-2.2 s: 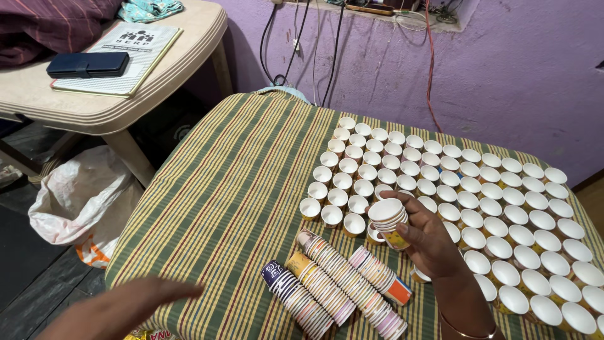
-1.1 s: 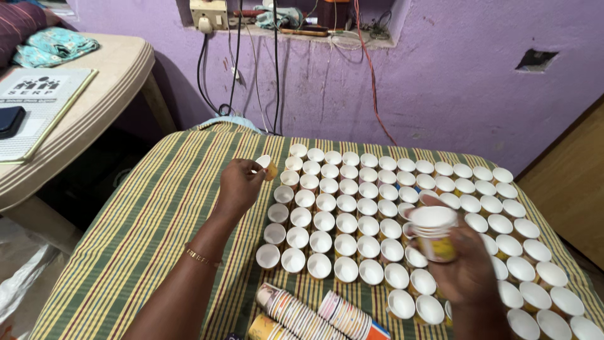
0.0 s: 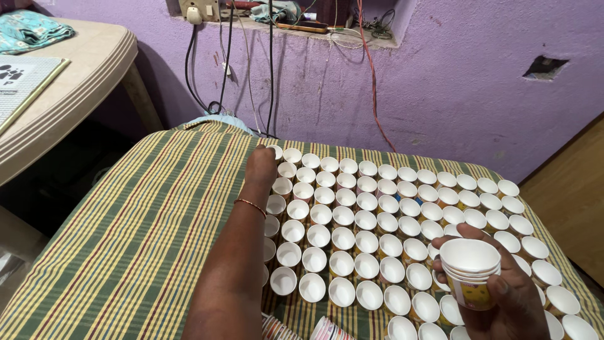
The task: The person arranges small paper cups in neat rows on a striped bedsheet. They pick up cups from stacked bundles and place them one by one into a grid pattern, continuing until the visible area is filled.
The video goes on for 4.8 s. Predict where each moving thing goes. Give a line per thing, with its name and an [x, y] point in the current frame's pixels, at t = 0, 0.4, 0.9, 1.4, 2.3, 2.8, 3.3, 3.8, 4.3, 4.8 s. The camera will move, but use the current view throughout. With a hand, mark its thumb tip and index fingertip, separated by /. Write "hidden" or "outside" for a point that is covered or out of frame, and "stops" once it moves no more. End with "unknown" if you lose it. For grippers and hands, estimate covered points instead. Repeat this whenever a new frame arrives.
short stack of yellow paper cups: [471, 273] [461, 271] [388, 281] [386, 273] [423, 265] [418, 264] [403, 263] [370, 284] [386, 269] [388, 267]
yellow paper cup: hidden hidden hidden [334, 221] [269, 168] [271, 170] stops
left hand: [270, 161]/[273, 157] [271, 162]/[266, 151] [369, 297]/[376, 277] [312, 231]/[313, 221] [261, 173]/[262, 173] [262, 177]/[263, 167] [291, 184]/[283, 168] [355, 297]/[357, 285] [258, 194]/[259, 190] [256, 193]/[258, 191]
right hand: [495, 273]/[462, 230] [477, 275]/[450, 232] [397, 276]/[372, 246] [398, 270]/[374, 242] [438, 261]/[415, 231] [433, 260]/[412, 231] [417, 256]/[395, 233] [380, 273]/[352, 253] [396, 261]/[374, 240] [399, 260]/[378, 237]

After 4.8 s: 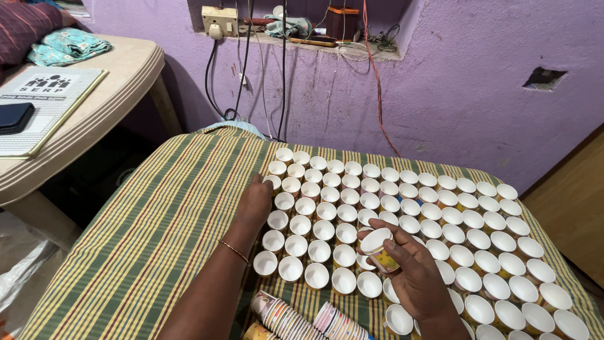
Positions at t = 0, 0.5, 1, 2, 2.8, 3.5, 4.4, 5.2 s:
short stack of yellow paper cups: [380, 249] [376, 249] [358, 256] [371, 251] [371, 250] [371, 249] [288, 215] [259, 220]
left hand: [265, 190]/[267, 189] [270, 194]/[269, 180] [345, 260]/[348, 251] [259, 213]/[261, 203] [267, 219]/[265, 202] [268, 212]/[267, 196] [284, 234]/[285, 223] [257, 228]/[256, 221]
right hand: [390, 241]/[372, 224] [387, 242]/[369, 227] [371, 245]/[350, 233] [382, 239]/[362, 229] [379, 238]/[361, 228] [379, 238]/[361, 229] [368, 241]/[347, 234] [369, 240]/[353, 232]

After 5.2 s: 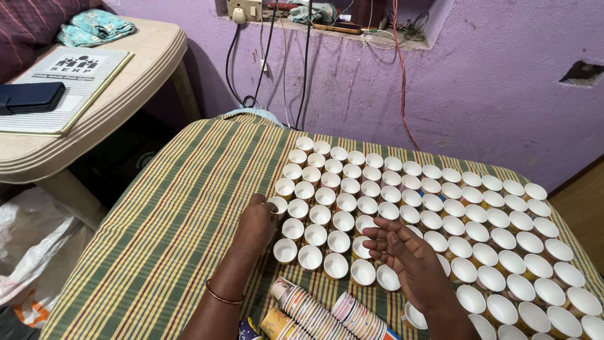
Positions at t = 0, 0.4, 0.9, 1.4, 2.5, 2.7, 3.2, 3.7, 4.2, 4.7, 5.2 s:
tall cup stack with purple base: [249, 331] [249, 331] [249, 331] [249, 331] [249, 331] outside outside outside [363, 277] [370, 280] [364, 275]
left hand: [275, 214]/[274, 208] [277, 216]/[273, 206] [280, 214]/[270, 197] outside/[247, 271] outside/[276, 328] outside/[275, 331] outside/[240, 320] [189, 322]/[234, 303] [287, 220]/[330, 224] [341, 224]/[347, 207] [337, 230]/[340, 237]
right hand: [392, 233]/[375, 224] [393, 234]/[375, 224] [392, 237]/[376, 225] [382, 254]/[371, 231] [382, 258]/[371, 232] [385, 256]/[374, 231] [384, 255]/[374, 230] [344, 304]/[339, 253] [360, 296]/[364, 234] [385, 277]/[349, 243] [382, 277]/[352, 251]

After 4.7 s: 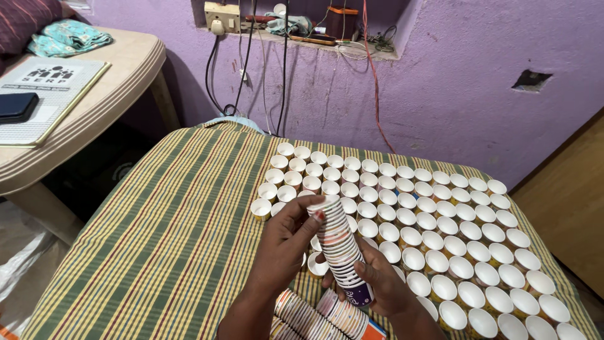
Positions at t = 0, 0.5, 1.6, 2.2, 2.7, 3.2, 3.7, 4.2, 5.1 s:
tall cup stack with purple base: [342, 251] [340, 251] [353, 244] [354, 243] [351, 244] [351, 243] [340, 247] [336, 249] [343, 247]
printed paper cup: hidden hidden hidden hidden hidden hidden hidden [314, 209] [247, 247]
left hand: [320, 216]/[326, 201] [317, 222]/[321, 228] [251, 231]/[248, 211] [250, 232]/[252, 214] [250, 233]/[249, 216] [252, 229]/[248, 202] [309, 229]/[313, 215] [304, 221]/[303, 221] [244, 258]/[237, 250]
right hand: [361, 262]/[330, 236] [360, 264]/[333, 244] [379, 258]/[349, 235] [378, 258]/[352, 234] [376, 259]/[349, 234] [374, 257]/[349, 232] [360, 260]/[336, 234] [356, 265]/[332, 237] [364, 258]/[342, 235]

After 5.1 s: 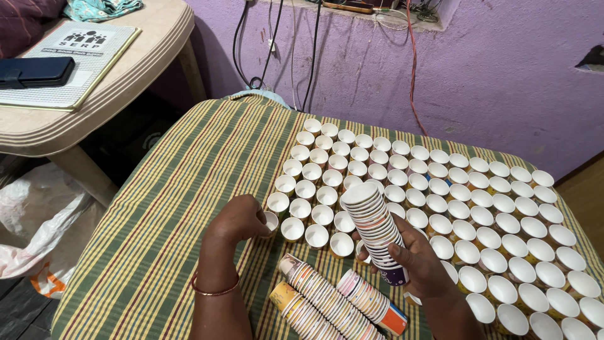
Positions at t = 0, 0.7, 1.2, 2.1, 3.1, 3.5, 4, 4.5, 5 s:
tall cup stack with purple base: [376, 234] [376, 234] [376, 233] [367, 238] [373, 256] [374, 256] [375, 259] [418, 243] [444, 233]
printed paper cup: hidden hidden hidden hidden hidden hidden hidden [279, 159] [281, 126]
left hand: [264, 234]/[258, 226] [267, 235]/[262, 222] [267, 239]/[262, 222] [336, 212]/[339, 210] [350, 231]/[349, 226] [350, 227]/[350, 226] [346, 233]/[349, 224] [276, 168]/[267, 165] [288, 134]/[273, 127]
right hand: [394, 246]/[369, 219] [394, 245]/[370, 217] [394, 245]/[370, 217] [382, 250]/[359, 218] [383, 278]/[371, 205] [383, 274]/[374, 204] [385, 275]/[370, 213] [427, 248]/[424, 190] [455, 236]/[453, 183]

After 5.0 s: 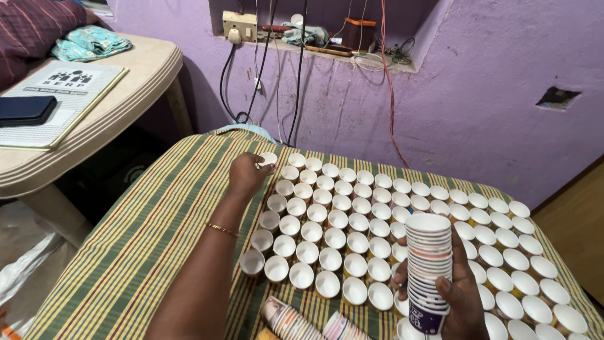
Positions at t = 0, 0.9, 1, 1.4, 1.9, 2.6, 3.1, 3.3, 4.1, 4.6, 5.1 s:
tall cup stack with purple base: [429, 272] [440, 259] [440, 260] [432, 262] [381, 275] [364, 283] [390, 275] [389, 274] [391, 273] [374, 280] [366, 285]
printed paper cup: [268, 161] [279, 157] stops
pink printed paper cup: hidden hidden hidden hidden hidden [340, 223] [264, 170] [268, 168] [270, 169] [266, 172] [266, 172]
left hand: [276, 169]/[260, 162] [281, 164]/[272, 160] [282, 164]/[273, 160] [281, 163]/[274, 152] [338, 226]/[342, 210] [321, 227]/[327, 221] [260, 173]/[260, 169] [261, 172]/[264, 169] [258, 178]/[263, 167] [311, 209]/[312, 196] [338, 257]/[341, 248]
right hand: [439, 276]/[435, 221] [449, 271]/[447, 214] [449, 272]/[446, 215] [436, 268]/[437, 215] [384, 275]/[385, 226] [366, 287]/[361, 235] [390, 274]/[389, 222] [391, 275]/[390, 222] [394, 275]/[393, 223] [376, 278]/[376, 226] [366, 284]/[364, 233]

